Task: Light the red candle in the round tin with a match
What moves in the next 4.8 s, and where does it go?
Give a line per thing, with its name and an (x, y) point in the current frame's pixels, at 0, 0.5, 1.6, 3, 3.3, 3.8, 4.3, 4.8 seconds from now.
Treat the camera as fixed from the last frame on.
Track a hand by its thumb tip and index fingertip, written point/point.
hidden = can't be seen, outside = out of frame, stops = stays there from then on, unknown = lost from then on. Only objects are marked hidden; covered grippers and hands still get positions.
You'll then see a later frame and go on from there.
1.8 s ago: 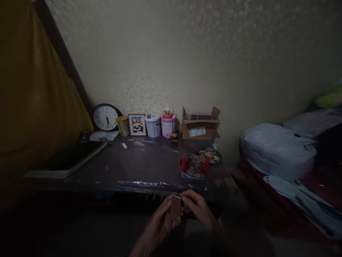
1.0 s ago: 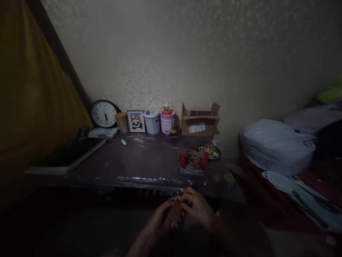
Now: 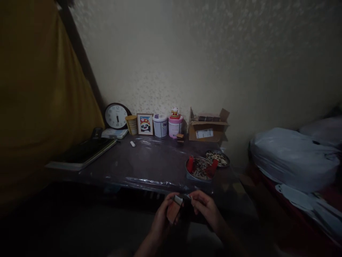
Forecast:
small brown matchbox: (174, 209) (170, 206) (186, 196) (185, 197) (185, 196) (184, 198) (185, 199) (184, 196)
left hand: (173, 199)/(178, 195) (170, 196)/(172, 202) (181, 199)/(182, 192) stops
right hand: (190, 199)/(190, 199) (187, 200)/(188, 201) (192, 193)/(192, 196) (194, 195)/(192, 195) (194, 196)/(192, 198) (193, 197)/(192, 197) (194, 193)/(194, 196) (194, 197)/(192, 198)

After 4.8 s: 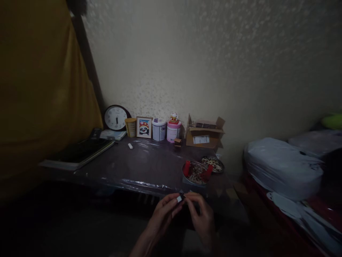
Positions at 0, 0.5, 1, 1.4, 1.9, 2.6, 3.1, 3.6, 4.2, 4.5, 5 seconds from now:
small brown matchbox: (180, 198) (180, 199) (180, 198) (178, 196) (173, 195) (173, 195) (174, 195) stops
wooden matchstick: (185, 198) (184, 197) (186, 196) (183, 197) (190, 191) (198, 185) (197, 182) (197, 182) (198, 176) (198, 169) (195, 163)
left hand: (175, 200)/(178, 196) (177, 200)/(177, 195) (176, 198)/(176, 196) (175, 197)/(176, 196) (171, 195)/(173, 195) (170, 194)/(171, 195) (172, 195)/(173, 196) stops

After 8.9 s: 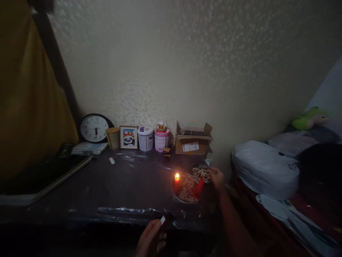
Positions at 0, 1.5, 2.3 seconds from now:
small brown matchbox: (165, 223) (165, 232) (165, 230)
left hand: (159, 222)/(162, 225) (167, 236)/(166, 229) (159, 226)/(167, 225)

